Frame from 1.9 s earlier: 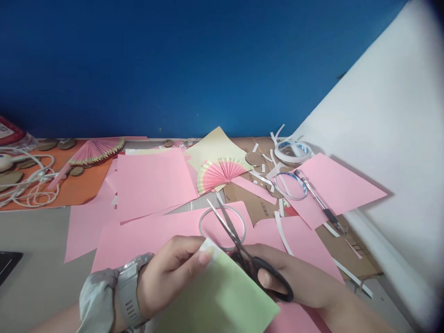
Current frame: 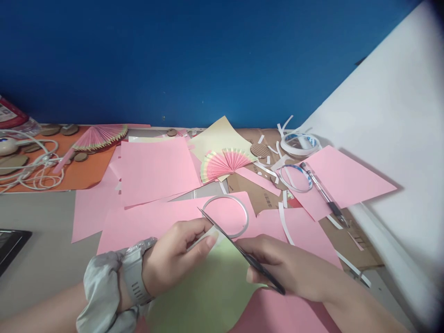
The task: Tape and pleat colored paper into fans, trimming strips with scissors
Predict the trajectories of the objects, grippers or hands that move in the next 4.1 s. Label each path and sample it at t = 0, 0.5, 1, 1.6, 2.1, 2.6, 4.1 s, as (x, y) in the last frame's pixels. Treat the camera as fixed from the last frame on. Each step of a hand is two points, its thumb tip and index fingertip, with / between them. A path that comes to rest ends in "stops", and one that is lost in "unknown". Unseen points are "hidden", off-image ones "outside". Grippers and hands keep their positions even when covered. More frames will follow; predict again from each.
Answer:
right hand: (237, 271)/(243, 279) (246, 280)/(253, 283) (243, 273)/(243, 282) (251, 275)/(244, 280) (252, 274)/(242, 279) (247, 275)/(242, 277) (235, 268)/(241, 278)

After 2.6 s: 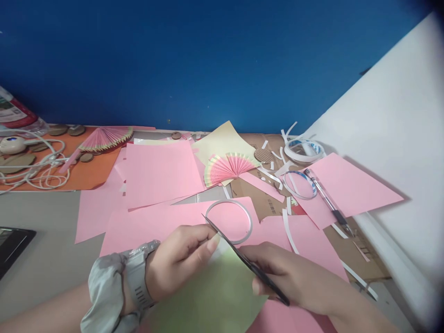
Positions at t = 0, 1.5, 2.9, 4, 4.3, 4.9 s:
black-handled scissors: (246, 262) (245, 258) (243, 228) (232, 239) (231, 240) (228, 246)
light green paper sheet: (212, 296) (209, 301) (218, 309) stops
left hand: (219, 237)/(213, 259) (219, 237)/(213, 259) (210, 247)/(218, 227) (211, 225)/(200, 238) (219, 236)/(205, 246) (204, 243)/(205, 248)
right hand: (251, 283)/(246, 286) (240, 276)/(245, 286) (258, 237)/(256, 228) (251, 241)/(244, 233) (251, 241)/(243, 232) (246, 245)/(241, 237)

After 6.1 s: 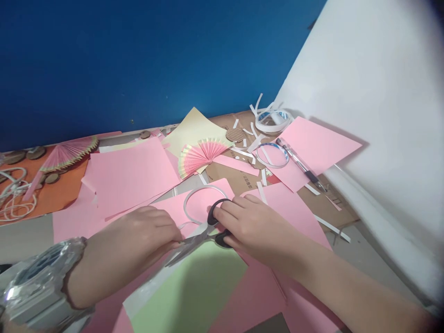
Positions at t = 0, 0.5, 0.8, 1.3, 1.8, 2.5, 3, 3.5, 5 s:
black-handled scissors: (206, 233) (206, 234) (207, 233) (208, 231) (207, 234) (208, 235) (208, 234) (212, 229) (258, 166)
left hand: (180, 241)/(182, 248) (173, 236)/(177, 247) (172, 234)/(182, 239) (175, 229)/(185, 231) (182, 240)/(184, 248) (186, 244)/(181, 257) (178, 231)/(182, 235) (158, 189)/(160, 207) (156, 189)/(163, 194)
right hand: (226, 228)/(217, 220) (227, 228)/(217, 221) (228, 229)/(220, 223) (230, 230)/(224, 225) (227, 228)/(221, 226) (232, 231)/(223, 231) (230, 230)/(223, 228) (236, 224)/(228, 225) (261, 181)/(257, 179)

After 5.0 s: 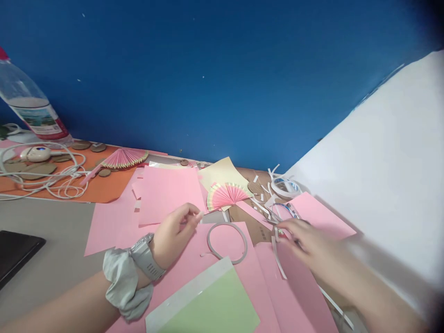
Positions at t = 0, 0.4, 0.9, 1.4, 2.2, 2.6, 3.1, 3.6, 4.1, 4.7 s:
black-handled scissors: (279, 222) (291, 227) stops
thin white tape roll: (227, 243) (214, 241) (230, 234) (226, 238) (229, 237) (228, 240) (237, 248) (230, 247) (234, 250) (225, 260)
left hand: (200, 213)/(201, 219) (200, 212)/(201, 223) (200, 213)/(201, 234) (207, 220)/(201, 240) (193, 206)/(191, 215) (220, 242)/(222, 238) (225, 253)/(212, 259) (228, 265)/(219, 268) (222, 255)/(218, 242) (232, 281)/(226, 277)
right hand: (281, 236)/(276, 233) (233, 253)/(232, 257) (252, 239)/(250, 244) (248, 241)/(247, 246) (252, 240)/(249, 244) (249, 244)/(249, 249) (264, 248)/(260, 254) (249, 248)/(239, 225) (249, 267)/(248, 271) (241, 271)/(227, 259)

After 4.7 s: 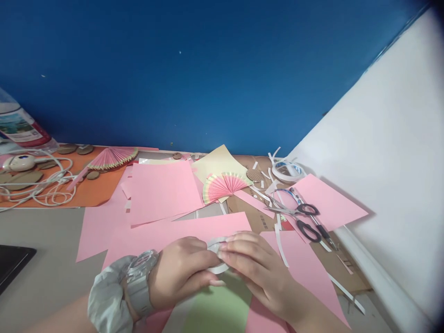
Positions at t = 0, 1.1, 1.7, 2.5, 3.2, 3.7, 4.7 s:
light green paper sheet: (214, 302) (221, 292) (237, 287) (235, 283) (231, 280) (236, 292) (236, 292)
thin white tape roll: (221, 255) (251, 220) (245, 223) (237, 224) (238, 222) (229, 231) (235, 226)
left hand: (225, 281)/(222, 273) (216, 256)/(214, 244) outside (225, 311)/(240, 265) (227, 306)/(220, 262) (207, 234)/(210, 235) (218, 252)/(213, 265)
right hand: (236, 267)/(220, 257) (269, 240)/(260, 243) (254, 245)/(250, 250) (241, 238)/(238, 243) (236, 235)/(239, 244) (238, 246)/(233, 250) (225, 258)/(226, 261)

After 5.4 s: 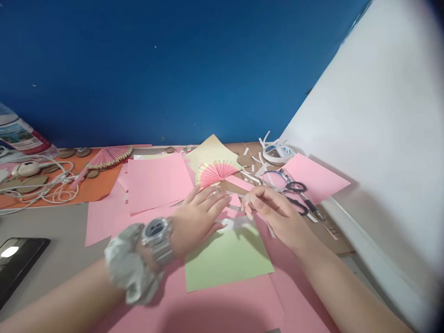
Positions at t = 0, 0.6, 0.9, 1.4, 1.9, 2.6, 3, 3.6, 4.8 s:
thin white tape roll: (243, 209) (253, 214) stops
short piece of white tape: (244, 205) (239, 278) (211, 265) (196, 246) stops
left hand: (224, 223)/(230, 201) (235, 198)/(244, 202) (193, 236)/(204, 220) (200, 283)/(198, 239) (198, 326)/(206, 260) (189, 301)/(205, 261) (188, 323)/(202, 265) (193, 328)/(193, 256) (196, 326)/(194, 258)
right hand: (250, 195)/(251, 208) (250, 268)/(253, 285) (225, 256)/(231, 273) (204, 240)/(214, 255) (202, 240)/(210, 255) (204, 247)/(207, 256) stops

